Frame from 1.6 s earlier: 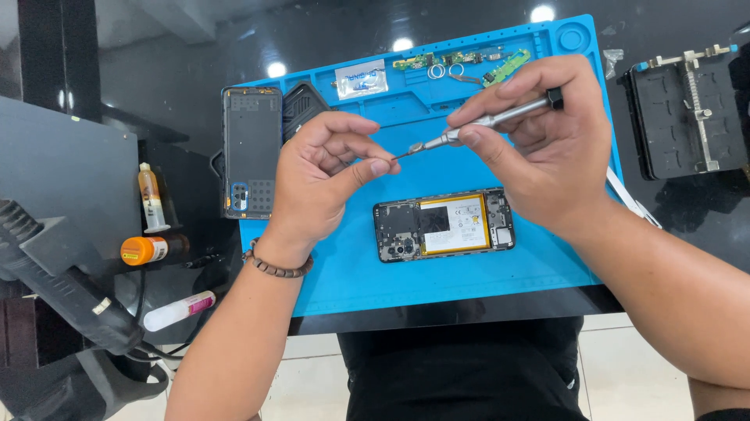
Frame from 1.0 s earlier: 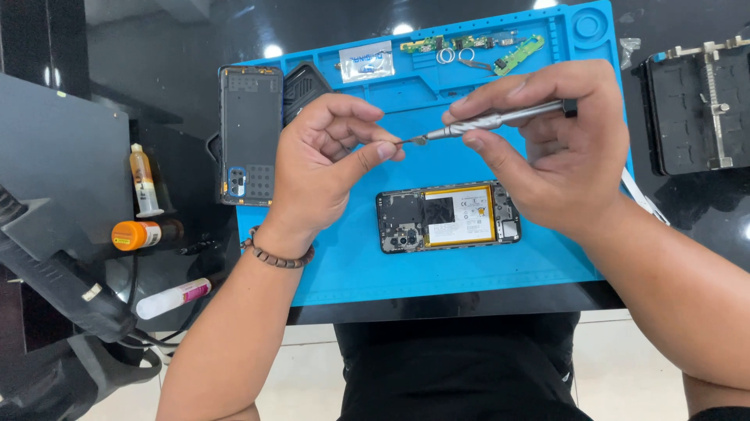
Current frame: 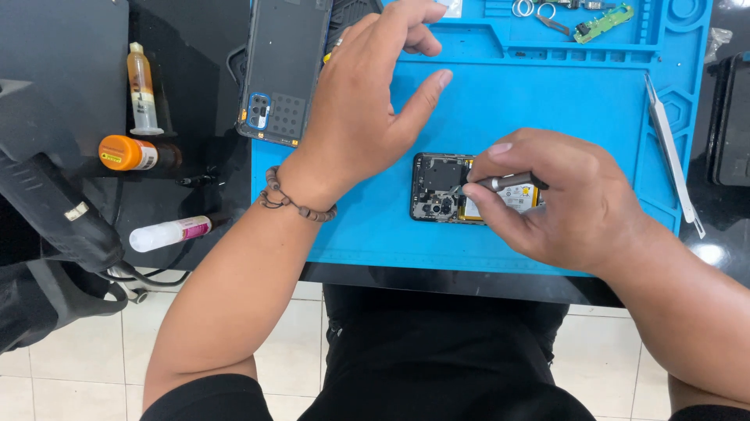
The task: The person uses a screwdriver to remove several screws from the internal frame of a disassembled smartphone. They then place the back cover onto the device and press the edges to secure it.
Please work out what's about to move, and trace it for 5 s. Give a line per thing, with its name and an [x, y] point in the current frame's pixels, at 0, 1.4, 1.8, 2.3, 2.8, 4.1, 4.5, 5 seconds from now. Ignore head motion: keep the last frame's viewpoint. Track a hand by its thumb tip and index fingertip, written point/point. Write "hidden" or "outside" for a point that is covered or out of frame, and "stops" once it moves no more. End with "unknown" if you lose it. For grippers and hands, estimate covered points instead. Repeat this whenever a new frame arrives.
silver precision screwdriver: [498, 184] hidden hidden hidden hidden [528, 137] [633, 65] [612, 31]
left hand: [441, 73]/[442, 13] [486, 112]/[481, 78] [457, 78]/[453, 58] [462, 104]/[457, 81] [457, 108]/[454, 79] [437, 96]/[458, 68] [460, 64]/[464, 29] [425, 5]/outside
right hand: [470, 190]/[491, 157] [450, 169]/[448, 164] [417, 188]/[408, 182] [436, 201]/[421, 190] [446, 201]/[434, 190] [500, 146]/[521, 94] [614, 68]/[634, 37] [590, 31]/[639, 35]

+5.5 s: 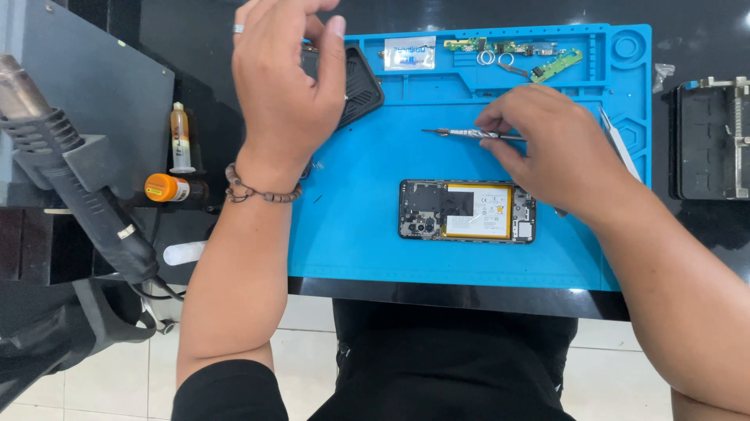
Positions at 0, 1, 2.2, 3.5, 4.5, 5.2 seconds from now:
opened smartphone body: [466, 212] [469, 213] [479, 174] [525, 183] [502, 202] [501, 188]
blue phone back cover with black inner side: [291, 101] [294, 93] [307, 229] [443, 202] stops
left hand: [332, 24]/[333, 8] [316, 115]/[257, 50] [328, 250]/[285, 185] [508, 211]/[505, 182] [511, 229]/[494, 188] [484, 215]/[477, 168]
right hand: [488, 143]/[484, 125] [468, 244]/[453, 160] [486, 222]/[485, 139] [539, 206]/[535, 164] [520, 226]/[523, 182] [556, 216]/[481, 191]

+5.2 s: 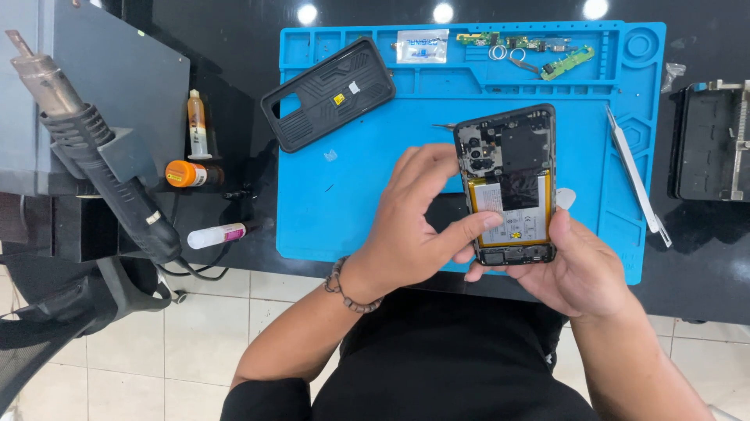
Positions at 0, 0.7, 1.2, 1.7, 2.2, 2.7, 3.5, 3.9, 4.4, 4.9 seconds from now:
opened smartphone body: [509, 187] [538, 177] [598, 156] [509, 214] [480, 221] [477, 219] [474, 222] [475, 221] [466, 236] [477, 249]
blue phone back cover with black inner side: [445, 213] [445, 213] [458, 208] [432, 203] [465, 212] [462, 213] [461, 214] [458, 213] [456, 200] [477, 210]
left hand: [491, 213]/[486, 167] [407, 262]/[406, 187] [413, 251]/[401, 176] [421, 249]/[407, 174] [421, 252]/[409, 178] [419, 250]/[410, 178] [422, 252]/[409, 179] [419, 238]/[418, 182] [439, 219]/[445, 212] [437, 230]/[446, 223]
right hand: [558, 215]/[489, 187] [548, 226]/[568, 153] [624, 214]/[582, 164] [526, 257]/[538, 189] [498, 261]/[505, 201] [493, 260]/[502, 203] [490, 263]/[498, 199] [490, 258]/[502, 199] [479, 265]/[496, 210] [555, 229]/[542, 197]

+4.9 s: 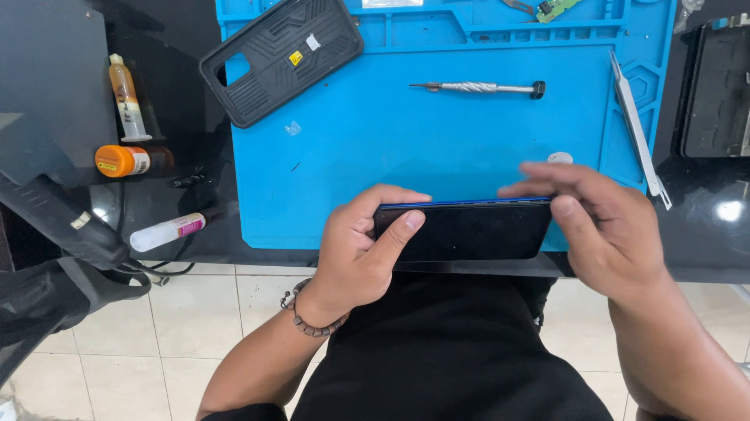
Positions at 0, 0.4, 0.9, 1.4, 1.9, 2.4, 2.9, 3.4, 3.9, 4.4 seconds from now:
opened smartphone body: [463, 232] [463, 233] [470, 225] [484, 227] [490, 220] [471, 235] [463, 233] [437, 223] [422, 222] [422, 221]
blue phone back cover with black inner side: [463, 203] [466, 207] [473, 209] [487, 218] [492, 208] [472, 229] [464, 228] [437, 219] [422, 218] [422, 217]
left hand: [418, 214]/[428, 204] [420, 218]/[429, 206] [443, 221]/[453, 207] [481, 228]/[492, 212] [445, 221]/[458, 202] [460, 244]/[465, 220] [442, 235]/[448, 220] [424, 234]/[429, 220] [395, 233]/[401, 220] [414, 227]/[419, 218]
right hand: [550, 206]/[534, 167] [542, 204]/[524, 201] [544, 207]/[531, 201] [495, 238]/[496, 210] [508, 251]/[511, 181] [499, 253]/[480, 214] [477, 257]/[468, 208] [444, 233]/[444, 206] [426, 238]/[423, 200] [424, 227]/[425, 208]

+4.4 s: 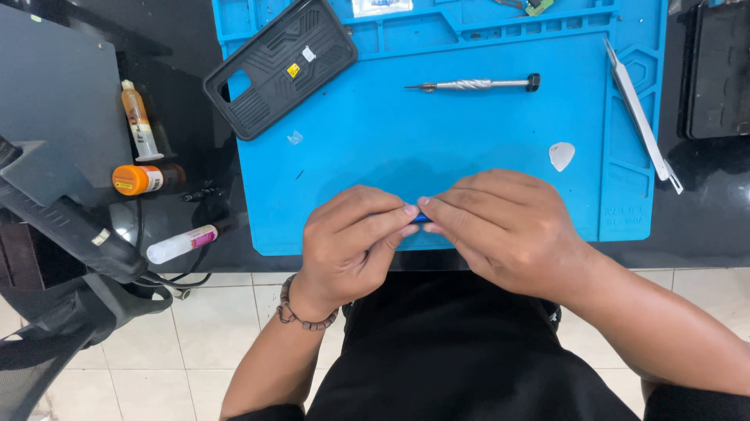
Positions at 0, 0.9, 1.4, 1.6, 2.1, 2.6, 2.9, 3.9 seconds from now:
opened smartphone body: [422, 220] [462, 212] [476, 213] [487, 219] [463, 250] [435, 230] [435, 234] [436, 218]
blue phone back cover with black inner side: [422, 216] [462, 207] [476, 208] [489, 215] [463, 245] [435, 224] [435, 229] [435, 214]
left hand: [414, 226]/[418, 218] [457, 221]/[454, 205] [472, 220]/[469, 208] [484, 216]/[485, 209] [456, 259]/[463, 240] [402, 250]/[391, 216] [418, 240]/[423, 226] [414, 228]/[415, 211]
right hand: [424, 226]/[424, 207] [477, 221]/[477, 203] [495, 224]/[498, 204] [494, 224]/[503, 214] [474, 258]/[469, 230] [446, 236]/[448, 210] [439, 236]/[440, 215] [455, 230]/[457, 201]

